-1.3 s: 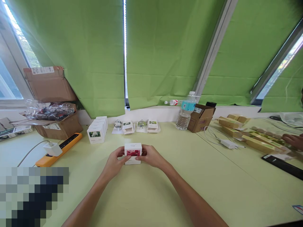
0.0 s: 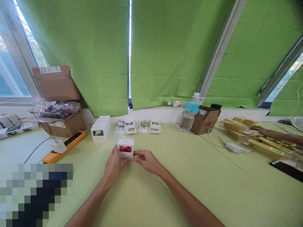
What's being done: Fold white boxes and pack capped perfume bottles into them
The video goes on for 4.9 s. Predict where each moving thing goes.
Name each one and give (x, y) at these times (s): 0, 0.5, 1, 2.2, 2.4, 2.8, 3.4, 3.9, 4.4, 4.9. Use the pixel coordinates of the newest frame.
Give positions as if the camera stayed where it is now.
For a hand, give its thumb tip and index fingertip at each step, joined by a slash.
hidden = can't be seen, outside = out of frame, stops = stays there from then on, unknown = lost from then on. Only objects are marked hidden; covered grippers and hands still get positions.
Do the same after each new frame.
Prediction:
white box with red flower picture: (125, 149) (120, 147) (105, 142) (97, 137) (97, 137) (97, 138) (98, 134) (99, 132) stops
left hand: (128, 158)/(122, 148) (127, 156)/(114, 143) (112, 149)/(98, 139) (104, 144)/(90, 140) (104, 144)/(91, 141) (104, 143)/(90, 142) (105, 141)/(93, 138) (105, 138)/(94, 136) (106, 137)/(96, 136) (107, 138)/(93, 136)
right hand: (136, 158)/(129, 155) (134, 160)/(129, 154) (137, 159)/(132, 156) (138, 160)/(136, 166) (137, 159)/(134, 165) (137, 160)/(133, 164) (138, 161)/(135, 165) (138, 160)/(137, 166) (138, 159)/(137, 165) (139, 158)/(139, 164)

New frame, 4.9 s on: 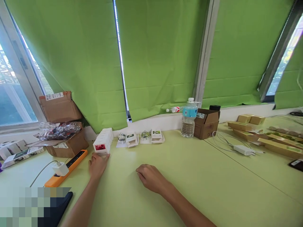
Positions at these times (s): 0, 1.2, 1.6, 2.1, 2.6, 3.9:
left hand: (108, 154)/(94, 153) (116, 168)/(112, 174) stops
right hand: (141, 173)/(141, 180) (149, 166)/(151, 172) (147, 162)/(150, 168) (143, 151)/(146, 143) (141, 149)/(146, 145) (143, 151)/(147, 147)

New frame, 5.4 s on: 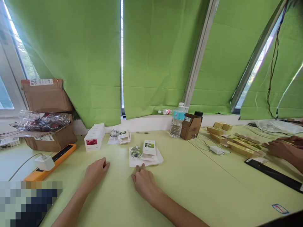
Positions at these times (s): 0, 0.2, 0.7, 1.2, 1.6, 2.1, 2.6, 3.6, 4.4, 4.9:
white box with green flower picture: (149, 148) (148, 151) (144, 158) (141, 163) (138, 163) stops
flat white cardboard insert: (145, 160) (144, 164) (140, 176) (134, 182) (131, 182) stops
round glass perfume bottle: (136, 152) (135, 156) (129, 166) (126, 171) (125, 171) (126, 170) (115, 165) (107, 161) stops
small dark bottle cap: (135, 156) (134, 160) (129, 171) (125, 178) (124, 178) (124, 178) (124, 178) (123, 178) (107, 179) (103, 177)
left hand: (109, 163)/(105, 169) (109, 163)/(104, 169) (109, 163)/(104, 169) (109, 163)/(106, 168) (116, 171)/(120, 165) (124, 174)/(124, 171) (115, 168)/(114, 167) (108, 163)/(106, 164) (105, 162)/(104, 162) (105, 162)/(104, 162)
right hand: (136, 177)/(136, 169) (136, 182)/(135, 174) (131, 204)/(130, 201) (127, 219)/(123, 215) (123, 210)/(120, 216) (123, 209)/(121, 215) (121, 203)/(122, 210) (125, 181)/(123, 180) (109, 182)/(106, 181) (103, 184)/(102, 173)

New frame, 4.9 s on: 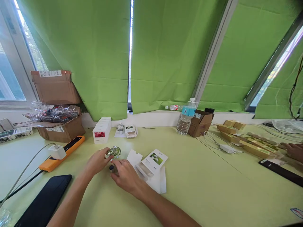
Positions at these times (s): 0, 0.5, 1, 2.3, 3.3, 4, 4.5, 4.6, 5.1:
white box with green flower picture: (154, 162) (154, 162) (154, 162) (160, 154) (157, 171) (149, 185) stops
flat white cardboard insert: (150, 180) (150, 180) (150, 178) (155, 168) (146, 156) (148, 158) (147, 158) (147, 158) (156, 152)
left hand: (114, 155)/(112, 154) (119, 149)/(116, 152) (131, 167)/(129, 162) (136, 165)/(134, 162) (142, 165)/(139, 160) (138, 163)/(136, 160) (142, 171)/(140, 167) (142, 171)/(140, 167) (140, 169)/(138, 165)
right hand: (112, 175)/(111, 165) (145, 147)/(144, 146) (160, 153)/(162, 154) (165, 145)/(163, 144) (156, 157)/(152, 155) (151, 162)/(146, 159) (157, 174)/(153, 168) (157, 171)/(155, 170) (165, 160)/(164, 158)

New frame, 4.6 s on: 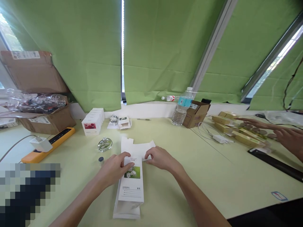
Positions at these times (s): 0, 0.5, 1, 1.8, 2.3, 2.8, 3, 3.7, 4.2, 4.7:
white box with green flower picture: (132, 180) (132, 180) (132, 180) (134, 156) (132, 154) (132, 150) (131, 150) stops
flat white cardboard insert: (137, 149) (148, 143) (152, 141) stops
left hand: (133, 162)/(131, 158) (130, 161)/(129, 156) (130, 164)/(118, 181) (129, 156)/(126, 154) (128, 152)/(126, 151) (128, 151)/(125, 148) stops
right hand: (149, 162)/(147, 161) (158, 151)/(157, 149) (140, 172)/(149, 180) (142, 154)/(144, 161) (141, 153)/(141, 161) (140, 149)/(137, 154) (139, 150)/(137, 157) (138, 150)/(137, 158) stops

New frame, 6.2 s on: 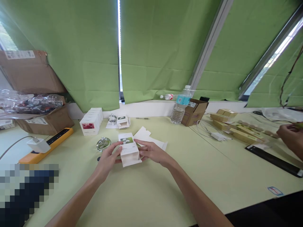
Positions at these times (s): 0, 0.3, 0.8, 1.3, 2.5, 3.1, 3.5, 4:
left hand: (124, 147)/(124, 142) (122, 152)/(125, 140) (122, 155)/(126, 141) (122, 152)/(126, 141) (126, 152)/(128, 142) stops
right hand: (139, 153)/(134, 141) (141, 153)/(136, 142) (141, 154)/(136, 143) (140, 153)/(136, 142) (141, 153)/(135, 143) (141, 153)/(135, 143) (140, 153)/(135, 145) (139, 154)/(133, 147)

